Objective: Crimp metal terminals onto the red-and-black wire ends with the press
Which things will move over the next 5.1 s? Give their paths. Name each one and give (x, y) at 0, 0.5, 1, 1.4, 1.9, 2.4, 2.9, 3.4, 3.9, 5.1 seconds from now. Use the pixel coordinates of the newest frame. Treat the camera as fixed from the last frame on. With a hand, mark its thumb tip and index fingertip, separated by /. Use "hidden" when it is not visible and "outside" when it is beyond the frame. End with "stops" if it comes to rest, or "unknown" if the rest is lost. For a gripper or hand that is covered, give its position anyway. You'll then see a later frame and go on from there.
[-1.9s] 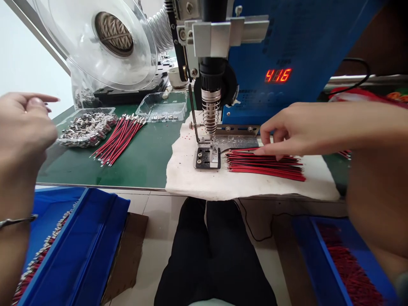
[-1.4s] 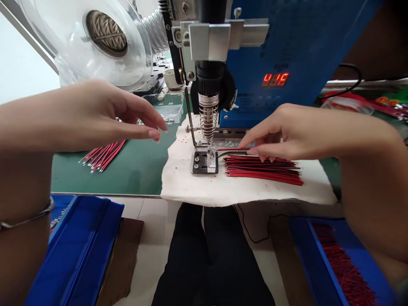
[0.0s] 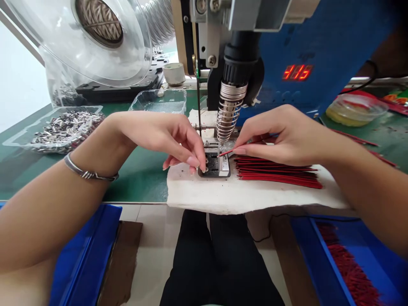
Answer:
small metal terminal: (205, 168) (206, 166) (203, 170) (206, 168) (205, 169) (207, 167) (192, 165) (189, 170) (218, 148) (219, 145)
left hand: (211, 179)/(200, 176) (218, 174)/(200, 169) (206, 184)/(199, 173) (211, 183)/(197, 171) (206, 182)/(197, 170) (212, 179)/(196, 171) (196, 166)/(180, 171) (184, 170)/(173, 176) (223, 162)/(195, 164) (236, 152)/(193, 161)
right hand: (234, 151)/(235, 159) (231, 151)/(228, 161) (232, 153)/(232, 165) stops

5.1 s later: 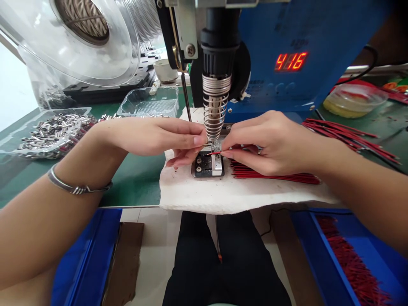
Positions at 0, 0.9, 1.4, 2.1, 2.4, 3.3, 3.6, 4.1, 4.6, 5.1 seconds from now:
left hand: (227, 151)/(182, 162) (222, 157)/(189, 163) (213, 155)/(191, 162) (208, 148)/(190, 161) (210, 151)/(188, 162) (209, 152)/(188, 162) (212, 156)/(187, 164) (206, 154)/(189, 162) (204, 158)/(191, 163) (204, 157)/(191, 163)

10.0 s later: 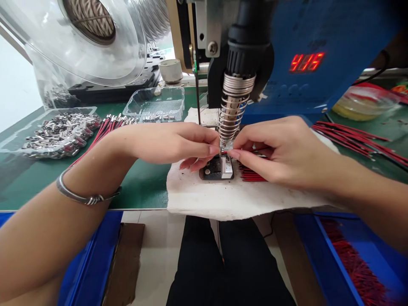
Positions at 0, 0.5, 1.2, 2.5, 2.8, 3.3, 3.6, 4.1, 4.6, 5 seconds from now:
left hand: (213, 158)/(202, 164) (217, 159)/(200, 165) (217, 164)/(198, 168) (224, 164)/(199, 168) (220, 161)/(197, 168) (213, 167)/(196, 167) (214, 161)/(199, 168) (218, 167)/(195, 173) (224, 168)/(196, 175) (215, 129)/(170, 146)

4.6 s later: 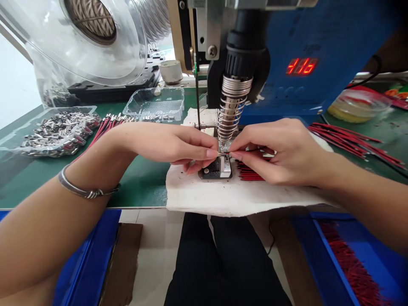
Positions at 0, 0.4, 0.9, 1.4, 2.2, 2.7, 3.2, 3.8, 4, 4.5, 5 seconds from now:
left hand: (222, 166)/(195, 173) (214, 128)/(169, 145) (214, 124)/(176, 132) (212, 124)/(177, 131) (214, 124)/(179, 134) (215, 123)/(180, 134) (215, 123)/(181, 133) (214, 122)/(178, 135) (213, 124)/(177, 133) stops

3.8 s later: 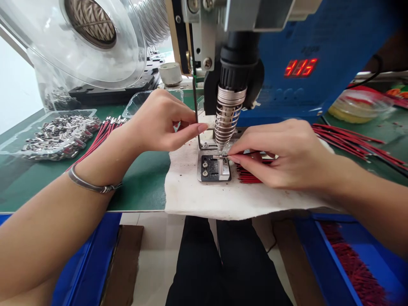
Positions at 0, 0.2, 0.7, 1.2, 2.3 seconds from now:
red-and-black wire: (244, 154) (245, 154) (244, 154) (243, 153) (280, 177)
small metal terminal: (218, 156) (218, 157) (218, 157) (218, 158) (242, 176)
left hand: (212, 125)/(177, 138) (211, 127)/(176, 136) (210, 126)/(177, 138) (210, 128)/(175, 138) (203, 70)/(166, 134)
right hand: (232, 154)/(230, 167) (232, 153)/(231, 165) (231, 153)/(230, 164) (231, 154)/(227, 164) (247, 173)/(267, 190)

